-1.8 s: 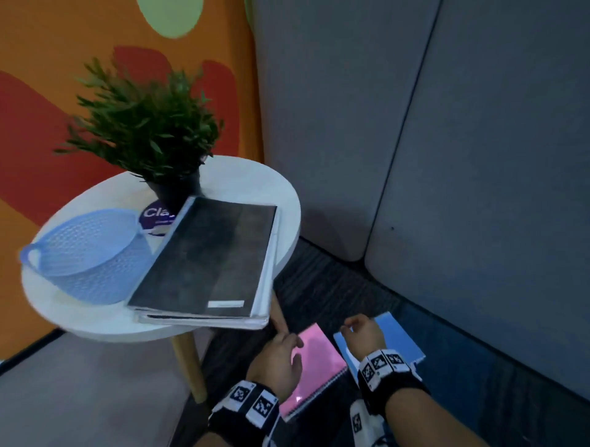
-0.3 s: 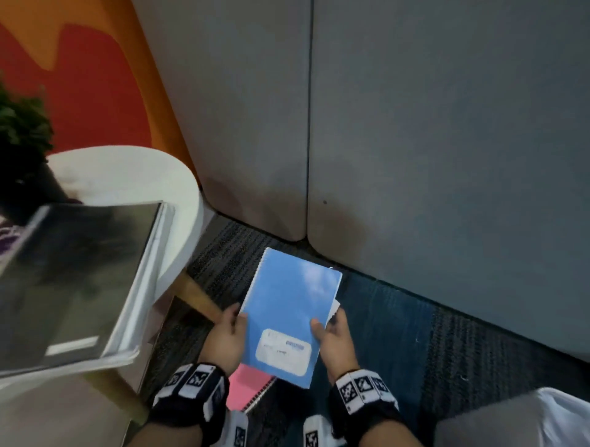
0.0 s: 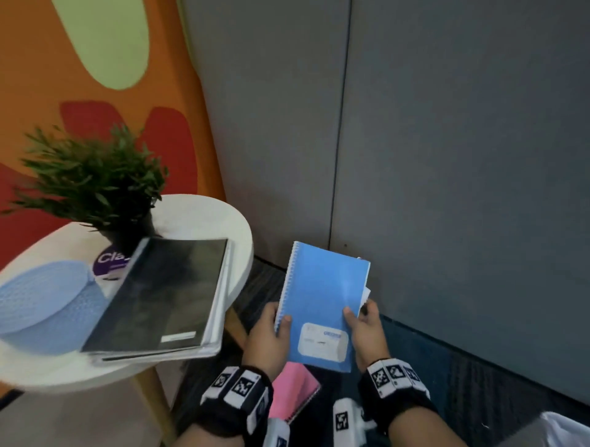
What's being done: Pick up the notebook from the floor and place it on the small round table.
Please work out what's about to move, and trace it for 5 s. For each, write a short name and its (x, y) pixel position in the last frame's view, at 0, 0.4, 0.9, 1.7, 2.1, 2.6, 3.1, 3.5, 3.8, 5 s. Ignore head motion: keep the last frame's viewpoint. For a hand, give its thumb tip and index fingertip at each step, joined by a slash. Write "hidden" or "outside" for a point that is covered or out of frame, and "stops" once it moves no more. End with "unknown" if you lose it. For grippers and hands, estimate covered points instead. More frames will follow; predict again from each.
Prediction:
blue spiral notebook: (324, 304) (266, 228) (164, 289) (164, 293) (164, 293) (164, 293) (164, 293) (164, 293) (164, 293) hidden
pink spiral notebook: (293, 389) (293, 389) (293, 389) (293, 389) (293, 389) (278, 380) (322, 321) (337, 253) (329, 215) (167, 287)
left hand: (288, 313)/(289, 312) (225, 244)/(217, 210) (161, 301)/(166, 282) (297, 323)/(299, 314) (262, 396)/(257, 382) (259, 423)/(243, 405) (305, 366)/(307, 373) (321, 278)/(311, 277) (311, 236)/(304, 231) (160, 310)/(167, 283)
right hand: (344, 310)/(348, 302) (300, 220)/(306, 210) (203, 273)/(227, 255) (296, 308)/(297, 305) (303, 365)/(305, 358) (297, 383)/(308, 372) (346, 328)/(348, 320) (355, 274)/(364, 268) (354, 242)/(369, 234) (205, 273)/(226, 253)

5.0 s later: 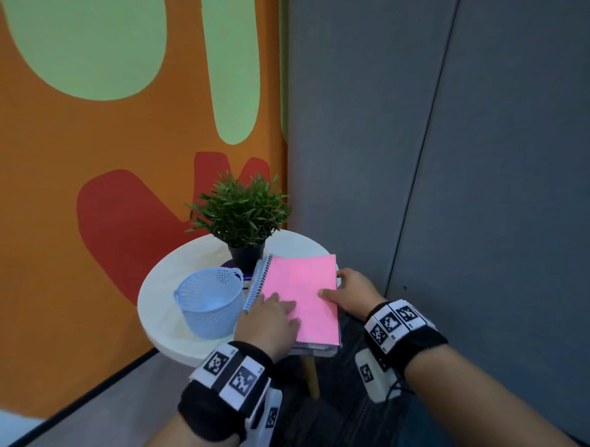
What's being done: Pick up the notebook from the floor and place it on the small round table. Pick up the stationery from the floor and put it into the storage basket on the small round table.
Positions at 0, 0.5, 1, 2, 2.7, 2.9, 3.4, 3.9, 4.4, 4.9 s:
gray stapler: hidden hidden outside outside outside (273, 340) (162, 205) (187, 265) (197, 276) (196, 290)
small green and white box: hidden hidden outside hidden outside (389, 316) (223, 195) (217, 255) (218, 252) (220, 249)
left hand: (298, 313)/(295, 295) (303, 318)/(305, 298) outside/(335, 442) outside outside/(291, 445) (237, 416)/(228, 379) (154, 244)/(152, 245) (190, 279)/(187, 279) (203, 283)/(196, 276) (298, 307)/(296, 310)
right hand: (319, 291)/(330, 278) (328, 287)/(334, 283) (346, 413)/(347, 405) outside outside/(376, 436) (369, 359)/(370, 323) (218, 225)/(228, 216) (212, 275)/(222, 269) (214, 278)/(218, 280) (320, 308)/(317, 307)

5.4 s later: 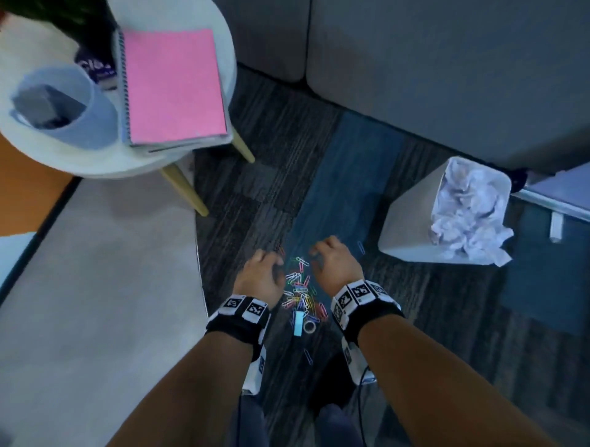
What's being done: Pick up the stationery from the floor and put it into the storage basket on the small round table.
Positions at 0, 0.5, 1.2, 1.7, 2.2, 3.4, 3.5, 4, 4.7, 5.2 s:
light blue highlighter: (299, 323) (299, 323) (298, 307) (301, 235) (85, 31) (41, 67) stops
small tape roll: (310, 326) (310, 326) (314, 313) (324, 242) (175, 47) (77, 87) (73, 88) (73, 88) hidden hidden
left hand: (281, 272)/(282, 264) (301, 314)/(299, 305) (300, 307)/(295, 300) (309, 234)/(298, 232) (73, 4)/outside (18, 53)/(23, 42) (56, 49)/(67, 39) (271, 200)/(275, 190) (290, 278)/(295, 262) (290, 297)/(295, 281)
right hand: (314, 261)/(311, 251) (313, 318)/(311, 308) (319, 308)/(316, 303) (330, 236)/(329, 234) (191, 45)/(182, 25) (78, 56)/(80, 50) (102, 50)/(101, 45) (322, 172)/(317, 174) (300, 285)/(298, 264) (305, 298)/(299, 278)

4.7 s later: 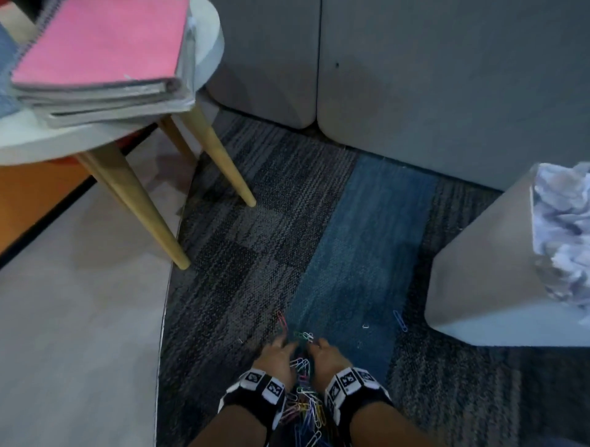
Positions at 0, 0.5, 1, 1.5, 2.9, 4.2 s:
bunch of colored paper clips: (301, 371) (302, 383) (300, 376) (295, 343) outside outside
left hand: (290, 364)/(300, 338) (290, 400)/(300, 371) (290, 383)/(295, 376) (284, 335)/(288, 330) outside outside
right hand: (306, 379)/(304, 343) (315, 403)/(305, 366) (311, 373)/(306, 373) (300, 338)/(304, 339) outside outside

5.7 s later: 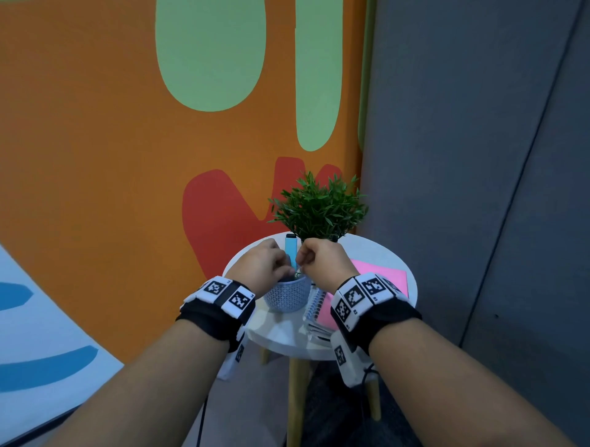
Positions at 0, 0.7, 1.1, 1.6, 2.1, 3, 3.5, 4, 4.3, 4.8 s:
bunch of white, pink and green paper clips: hidden hidden outside outside outside outside outside (388, 294) (304, 235) (295, 253)
bunch of orange and green paper clips: hidden hidden outside outside outside outside outside (423, 314) (348, 250) (304, 249)
left hand: (293, 265)/(287, 270) (434, 384)/(430, 369) outside outside outside outside outside (392, 303)/(376, 301) (312, 240)/(296, 243) (293, 255)/(288, 262)
right hand: (310, 264)/(298, 264) (441, 372)/(432, 364) outside outside outside outside outside (403, 307)/(414, 302) (334, 247)/(344, 241) (302, 249)/(307, 242)

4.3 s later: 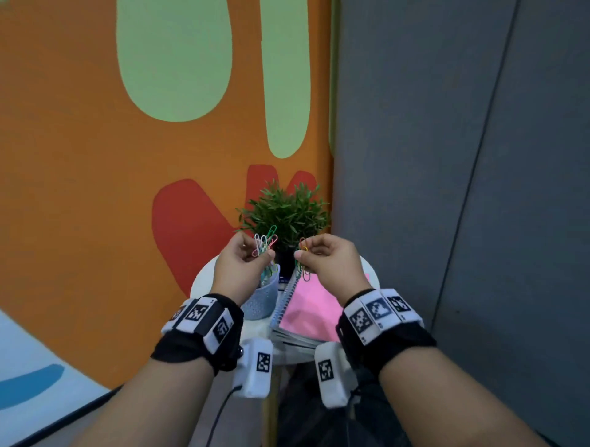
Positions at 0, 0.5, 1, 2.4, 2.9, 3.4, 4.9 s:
bunch of white, pink and green paper clips: (265, 244) (260, 261) hidden hidden hidden hidden hidden
bunch of orange and green paper clips: (303, 258) (267, 258) hidden hidden hidden hidden hidden
left hand: (273, 249)/(257, 253) (258, 263)/(253, 270) (262, 265)/(254, 263) (372, 354)/(372, 346) outside outside outside
right hand: (294, 254)/(301, 249) (267, 256)/(271, 250) (261, 266)/(262, 255) (386, 333)/(375, 326) outside outside outside

